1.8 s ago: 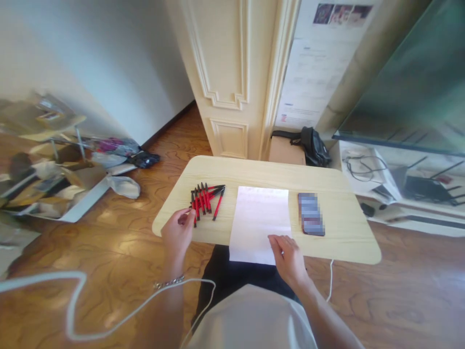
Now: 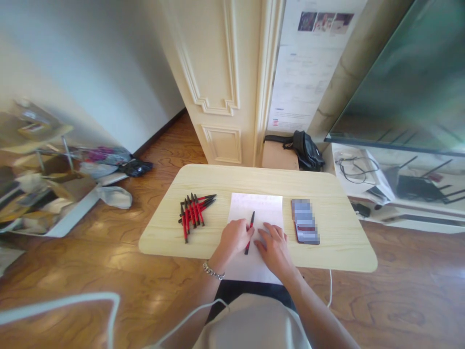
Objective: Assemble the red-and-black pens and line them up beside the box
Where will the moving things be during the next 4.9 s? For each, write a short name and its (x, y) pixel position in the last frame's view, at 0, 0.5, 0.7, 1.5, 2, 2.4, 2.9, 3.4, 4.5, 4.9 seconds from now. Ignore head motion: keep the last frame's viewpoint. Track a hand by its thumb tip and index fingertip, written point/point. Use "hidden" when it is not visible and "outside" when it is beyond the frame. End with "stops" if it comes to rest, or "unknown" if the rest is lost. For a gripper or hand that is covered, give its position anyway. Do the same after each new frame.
red-and-black pen (red barrel): (249, 234) (250, 233) (250, 233) (257, 236) (254, 239) (252, 235) (251, 241) (251, 237) (250, 249) (250, 248)
left hand: (254, 228)/(250, 231) (248, 231)/(245, 236) (243, 236)/(241, 242) (244, 235)/(244, 239) (254, 228)/(258, 234) (256, 229)/(258, 238) (252, 230)/(254, 240) (257, 231)/(256, 241) (255, 232)/(259, 236) (254, 232)/(259, 235)
right hand: (260, 241)/(259, 231) (266, 237)/(261, 231) (267, 235)/(262, 233) (254, 216)/(258, 223) (256, 216)/(250, 218) (256, 210)/(252, 218) (256, 212)/(251, 219) (257, 213)/(252, 220) (254, 215)/(251, 218) (254, 215)/(251, 217)

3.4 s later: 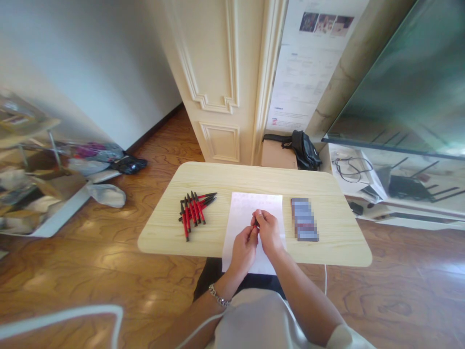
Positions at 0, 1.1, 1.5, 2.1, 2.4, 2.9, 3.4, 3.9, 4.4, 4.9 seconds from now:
red-and-black pen (red barrel): (254, 235) (253, 246) (253, 245) (252, 245) (252, 245) (251, 247) (250, 247) (249, 249) (236, 254) (236, 252)
black pen grip tip: (256, 221) (256, 222) (255, 220) (254, 220) (254, 220) (254, 217) (254, 216) (254, 212) (246, 215) (242, 219)
thin pen ink refill: hidden hidden hidden hidden hidden hidden hidden (252, 226) (239, 224) (237, 223)
left hand: (259, 229)/(258, 239) (258, 230)/(261, 234) (257, 230)/(261, 233) (256, 230)/(260, 231) (256, 231)/(260, 231) (256, 230)/(259, 228) (255, 231)/(256, 227) (254, 233)/(257, 228) (241, 236)/(244, 232) (238, 234)/(242, 230)
right hand: (259, 211)/(254, 219) (257, 213)/(253, 216) (256, 213)/(252, 215) (255, 215)/(253, 214) (256, 214)/(252, 214) (254, 217)/(253, 213) (253, 217)/(251, 214) (256, 209)/(253, 206) (245, 214)/(247, 211) (245, 212)/(244, 216)

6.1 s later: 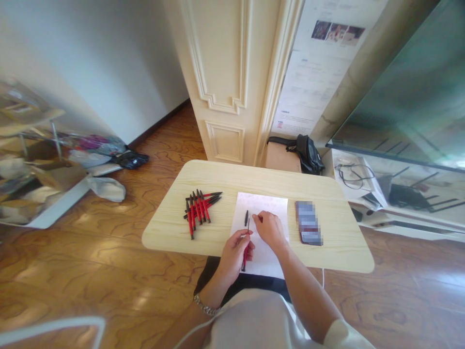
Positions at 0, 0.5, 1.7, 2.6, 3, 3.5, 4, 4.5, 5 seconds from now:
red-and-black pen (red barrel): (246, 253) (251, 259) (259, 249) (260, 249) (261, 242) (273, 225) (271, 222) stops
thin pen ink refill: (248, 225) (265, 215) (270, 218) stops
left hand: (251, 236)/(252, 233) (257, 239)/(260, 237) (262, 232)/(265, 243) (262, 234)/(261, 239) (262, 230)/(262, 234) (262, 241)/(262, 236) (260, 249)/(264, 245) (263, 245)/(266, 241) (262, 241)/(263, 238)
right hand: (256, 215)/(257, 222) (266, 211)/(263, 215) (263, 230)/(257, 230) (265, 218)/(263, 218) (266, 236)/(264, 234) (275, 224)/(274, 224) (271, 222)/(273, 225) (281, 219)/(281, 222) (271, 211)/(275, 214)

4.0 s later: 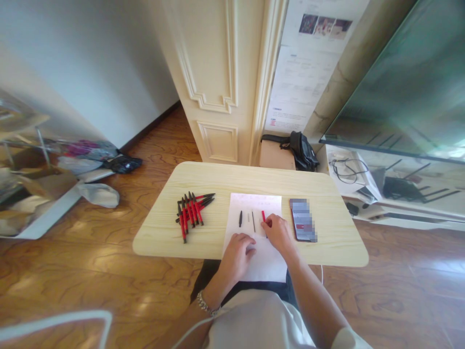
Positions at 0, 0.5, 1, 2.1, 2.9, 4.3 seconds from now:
red-and-black pen (red barrel): (264, 222) (267, 220) (267, 221) (245, 229) stops
left hand: (254, 250)/(258, 246) (257, 245)/(259, 241) (255, 242)/(256, 239) (252, 228)/(252, 218) (251, 230)/(254, 223) (251, 233)/(253, 225)
right hand: (265, 222)/(267, 225) (275, 218)/(274, 221) (264, 211)/(269, 214) (258, 218)/(254, 219) (262, 214)/(260, 215) (257, 214)/(257, 217)

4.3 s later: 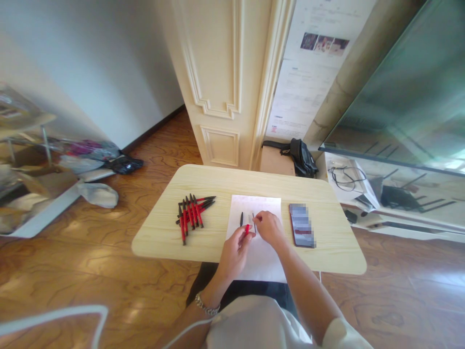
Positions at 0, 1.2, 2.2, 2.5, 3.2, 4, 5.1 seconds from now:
black pen grip tip: (242, 219) (242, 219) (242, 219) (242, 219) (242, 219) (242, 219) (254, 205)
thin pen ink refill: (254, 223) (256, 216) (245, 220) (244, 221) (251, 222) (248, 224) (248, 220)
small pen spring: (249, 217) (249, 217) hidden hidden (255, 210) (249, 223) hidden
right hand: (256, 218)/(257, 221) (258, 212)/(257, 211) (253, 217)/(251, 217) (250, 218)/(251, 219) (260, 207)/(258, 207) (251, 218)/(248, 220) (259, 198)/(255, 201)

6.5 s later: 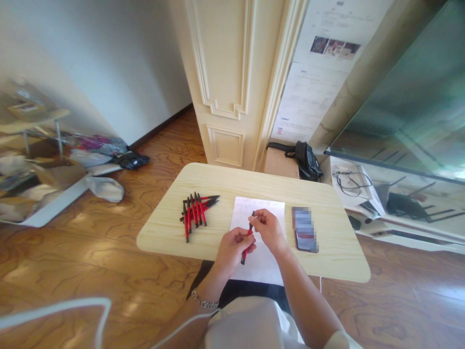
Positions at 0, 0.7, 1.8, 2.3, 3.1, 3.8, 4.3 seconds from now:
red-and-black pen (red barrel): (246, 244) (248, 243) (247, 244) (247, 237) (247, 224) (280, 218) (280, 219)
black pen grip tip: (251, 222) (253, 226) (251, 226) (252, 228) (227, 223) (269, 230) (270, 231)
left hand: (254, 236)/(253, 236) (257, 239)/(253, 238) (255, 237)/(253, 236) (255, 237)/(253, 236) (247, 223)/(244, 224) (245, 231)/(243, 226) (247, 233)/(245, 228)
right hand: (252, 218)/(253, 216) (253, 217)/(256, 222) (255, 217)/(249, 219) (253, 217)/(251, 224) (258, 227)/(256, 227) (294, 204)/(284, 211) (292, 203)/(284, 212)

